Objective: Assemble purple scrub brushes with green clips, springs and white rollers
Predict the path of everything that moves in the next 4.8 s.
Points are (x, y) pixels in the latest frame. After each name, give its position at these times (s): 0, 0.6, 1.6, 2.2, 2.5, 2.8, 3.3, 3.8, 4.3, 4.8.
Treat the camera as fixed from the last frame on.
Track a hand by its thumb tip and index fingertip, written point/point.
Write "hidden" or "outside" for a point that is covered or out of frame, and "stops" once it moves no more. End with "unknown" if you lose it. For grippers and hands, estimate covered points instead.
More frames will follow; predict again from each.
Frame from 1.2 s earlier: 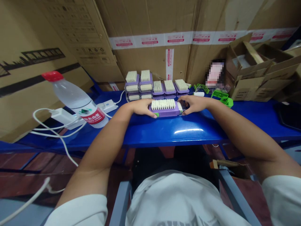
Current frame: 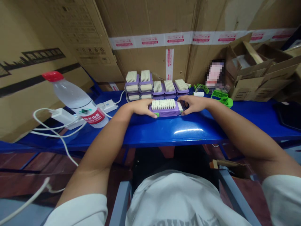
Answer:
purple scrub brush with white bristles and green clip: (166, 108) (167, 108) (166, 100) (168, 99) stops
left hand: (157, 118)/(161, 106) (157, 118)/(162, 106) (157, 112)/(157, 97) (158, 110)/(159, 94) (158, 110)/(158, 93) (157, 110)/(158, 93) (157, 110)/(158, 93) (156, 110)/(158, 93) (157, 111)/(159, 94) (157, 111)/(160, 95)
right hand: (180, 116)/(175, 104) (180, 116)/(174, 104) (178, 111)/(172, 90) (175, 99)/(176, 97) (176, 100)/(178, 97) (177, 99)/(177, 96) (177, 100)/(176, 95) stops

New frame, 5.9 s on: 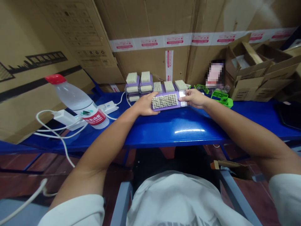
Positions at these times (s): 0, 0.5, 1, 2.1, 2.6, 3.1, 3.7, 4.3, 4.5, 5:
purple scrub brush with white bristles and green clip: (169, 100) (169, 100) (169, 99) (170, 100) (170, 100) (171, 100) (171, 100) (170, 93) stops
left hand: (157, 112)/(160, 96) (157, 112)/(160, 96) (158, 112)/(160, 95) (159, 113)/(160, 98) (160, 113)/(160, 99) (159, 113)/(160, 98) (159, 113)/(160, 98) (154, 102)/(160, 85) stops
right hand: (174, 101)/(177, 97) (175, 101)/(177, 96) (177, 100)/(177, 97) (176, 97)/(178, 97) (178, 95)/(177, 94) (177, 97)/(178, 96) (177, 97)/(176, 95) (180, 100)/(182, 86) stops

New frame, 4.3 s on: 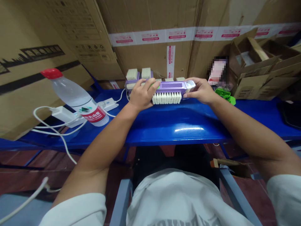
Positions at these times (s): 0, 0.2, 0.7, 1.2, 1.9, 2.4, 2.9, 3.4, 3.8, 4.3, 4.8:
purple scrub brush with white bristles and green clip: (171, 90) (172, 90) (172, 90) (172, 90) (172, 90) (172, 91) (171, 93) (170, 94) (170, 97) (169, 99) (170, 100)
left hand: (154, 100)/(161, 82) (154, 99)/(161, 83) (155, 98)/(161, 83) (154, 97)/(161, 83) (154, 98)/(161, 82) (154, 99)/(162, 84) (155, 102)/(162, 85) (157, 108)/(160, 91) (158, 111)/(159, 96) (159, 112)/(161, 97) (159, 113)/(161, 98)
right hand: (181, 98)/(183, 84) (182, 98)/(183, 84) (182, 98)/(184, 85) (184, 99)/(183, 86) (182, 98)/(182, 84) (181, 100)/(182, 86) (182, 100)/(182, 88) (182, 107)/(178, 85) (179, 110)/(176, 89) (177, 110)/(176, 92) (178, 110)/(177, 92)

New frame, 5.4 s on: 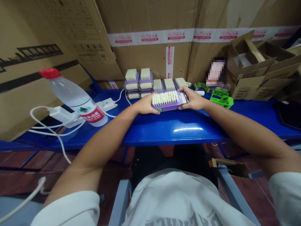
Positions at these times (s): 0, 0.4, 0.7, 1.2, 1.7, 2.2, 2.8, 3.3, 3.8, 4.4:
purple scrub brush with white bristles and green clip: (169, 100) (169, 100) (169, 98) (169, 92) (168, 95) (168, 102) stops
left hand: (159, 113)/(160, 99) (159, 114)/(161, 99) (159, 112)/(161, 94) (158, 96)/(159, 88) (161, 105)/(159, 87) (162, 107)/(159, 97) stops
right hand: (178, 110)/(176, 93) (177, 110)/(175, 93) (178, 108)/(176, 91) (177, 106)/(172, 88) (176, 103)/(177, 95) (176, 111)/(178, 104) stops

